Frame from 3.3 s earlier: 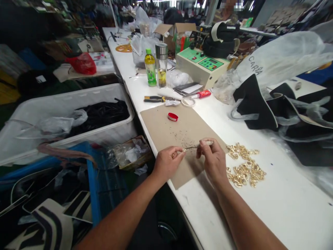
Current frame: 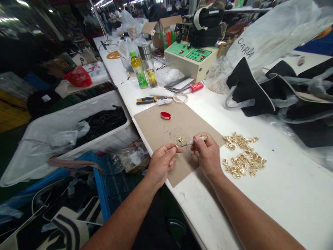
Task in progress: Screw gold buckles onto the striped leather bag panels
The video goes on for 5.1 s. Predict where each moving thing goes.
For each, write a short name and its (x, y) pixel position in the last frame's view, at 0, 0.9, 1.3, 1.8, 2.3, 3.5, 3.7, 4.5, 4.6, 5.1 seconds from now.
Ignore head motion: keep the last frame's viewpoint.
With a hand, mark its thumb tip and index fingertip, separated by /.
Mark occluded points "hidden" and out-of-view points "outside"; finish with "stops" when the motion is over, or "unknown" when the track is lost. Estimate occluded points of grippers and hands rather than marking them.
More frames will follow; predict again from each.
small screwdriver: (195, 142) (194, 142) (193, 143) (192, 143) (193, 129) (175, 112) (178, 116) (196, 145) (196, 145) (193, 148)
gold buckle: hidden hidden hidden hidden hidden hidden (163, 150) (176, 151) stops
left hand: (179, 147)/(176, 147) (179, 149)/(177, 147) (180, 149)/(177, 147) (181, 149)/(177, 148) (177, 147)/(175, 146) (162, 148)/(167, 146) (166, 149)/(170, 146) (178, 152)/(179, 149) stops
right hand: (196, 137)/(195, 141) (194, 138)/(194, 141) (194, 137)/(193, 141) (190, 138)/(192, 142) (193, 125)/(193, 127) (171, 108)/(176, 111) (178, 115)/(182, 118) (199, 143)/(198, 142) (198, 144)/(198, 143) (195, 146)/(195, 146)

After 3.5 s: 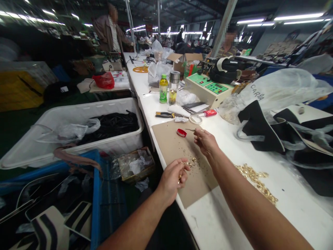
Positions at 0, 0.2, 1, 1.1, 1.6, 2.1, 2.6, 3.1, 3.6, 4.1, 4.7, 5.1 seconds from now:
small screwdriver: (197, 131) (202, 136) (217, 166) (217, 167) (215, 169) (215, 170) (216, 170) (227, 166) (230, 166) (220, 168) (215, 171) (214, 171)
gold buckle: hidden (190, 165) (197, 168) (197, 167) (196, 167) (197, 168) (198, 168) (217, 159) stops
gold buckle: hidden hidden hidden hidden hidden hidden hidden (182, 169) (195, 173) stops
left hand: (186, 163)/(187, 161) (191, 164)/(191, 162) (202, 170)/(199, 167) (203, 170)/(199, 166) (201, 170)/(197, 168) (203, 171)/(198, 168) (201, 169)/(197, 168) (191, 153)/(191, 152) (203, 179)/(200, 170) (203, 170)/(199, 169) (201, 172)/(196, 169) (201, 172)/(196, 171)
right hand: (195, 128)/(197, 130) (204, 135)/(204, 138) (222, 166)/(219, 164) (221, 166)/(218, 165) (219, 167)/(216, 168) (217, 168)/(215, 169) (219, 167)/(217, 170) (231, 163)/(229, 166) (235, 163)/(232, 167) (225, 165)/(223, 168) (216, 168)/(215, 171) (216, 168)/(214, 172)

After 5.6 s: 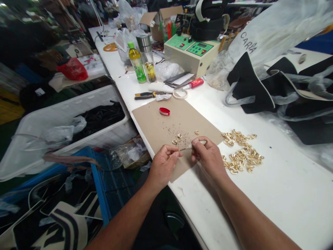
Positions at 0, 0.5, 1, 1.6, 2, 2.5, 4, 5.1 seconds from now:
small screwdriver: (193, 146) (204, 138) (202, 141) (195, 145) (195, 144) (193, 147) (192, 151) (225, 132)
gold buckle: (178, 151) (176, 140) (185, 138) (185, 138) (185, 138) (185, 138) (185, 138) hidden
gold buckle: hidden hidden (174, 155) (176, 151) (175, 151) (177, 151) (177, 155) (181, 142)
left hand: (180, 152)/(177, 151) (182, 141)/(177, 139) (183, 156)/(179, 151) (179, 150)/(180, 148) (179, 150)/(179, 148) (181, 153)/(181, 150) (176, 158)/(179, 157) (179, 145)/(180, 140)
right hand: (193, 141)/(193, 146) (209, 132)/(207, 138) (206, 135)/(204, 141) (198, 138)/(198, 144) (198, 138)/(198, 143) (194, 142)/(194, 147) (189, 148)/(189, 151) (234, 122)/(225, 129)

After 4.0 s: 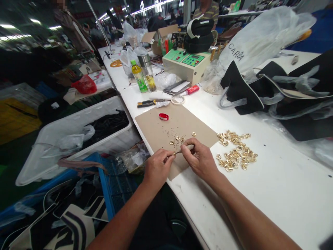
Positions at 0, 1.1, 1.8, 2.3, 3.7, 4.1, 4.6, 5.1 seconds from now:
small screwdriver: (185, 149) (214, 131) (247, 119) (231, 123) (190, 143) (189, 145) stops
gold buckle: (174, 154) (177, 143) hidden hidden hidden hidden hidden hidden
left hand: (173, 157)/(176, 156) (176, 146)/(177, 141) (226, 158)/(222, 156) (219, 155)/(220, 155) (179, 155)/(177, 149) (180, 156)/(177, 147) stops
right hand: (182, 147)/(183, 150) (219, 122)/(214, 129) (258, 113)/(245, 116) (236, 114)/(232, 125) (188, 140)/(190, 143) (186, 142)/(188, 145) stops

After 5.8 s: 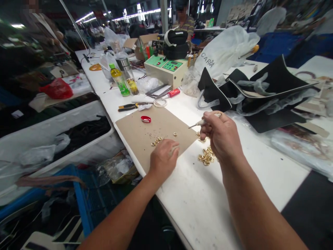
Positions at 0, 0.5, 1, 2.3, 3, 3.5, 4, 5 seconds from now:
small screwdriver: (202, 122) (205, 119) (181, 132) (167, 147) (164, 148) (204, 121) (200, 122) (149, 118)
gold buckle: hidden hidden (169, 156) (159, 156) (158, 156) hidden hidden hidden
left hand: (178, 148)/(181, 144) (202, 159)/(202, 160) (168, 152)/(170, 153) (161, 156)/(159, 157) (160, 156)/(159, 155) (170, 151)/(172, 146) (203, 160)/(200, 164) (163, 167)/(167, 164)
right hand: (203, 114)/(204, 120) (208, 109)/(207, 119) (181, 123)/(182, 135) (164, 142)/(167, 147) (160, 145)/(164, 150) (204, 113)/(202, 120) (199, 115)/(198, 122) (144, 117)/(145, 116)

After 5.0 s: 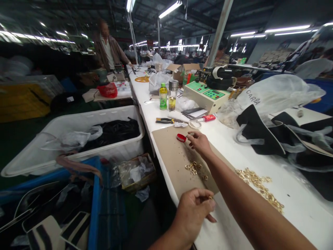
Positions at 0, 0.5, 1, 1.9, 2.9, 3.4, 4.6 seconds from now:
small screwdriver: (191, 138) (197, 135) (238, 189) (242, 204) (277, 198) (289, 197) (245, 204)
gold buckle: (210, 197) (209, 195) (216, 198) (220, 203) (207, 178) hidden hidden
left hand: (220, 202)/(214, 198) (216, 197)/(212, 192) (221, 202)/(216, 195) (223, 209)/(214, 195) (210, 181)/(208, 175) (261, 214)/(256, 208) (226, 200)/(215, 194)
right hand: (188, 136)/(187, 134) (196, 131)/(196, 135) (246, 184)/(237, 185) (245, 199)/(241, 205) (289, 194)/(278, 200) (305, 195)/(294, 201) (253, 200)/(246, 201)

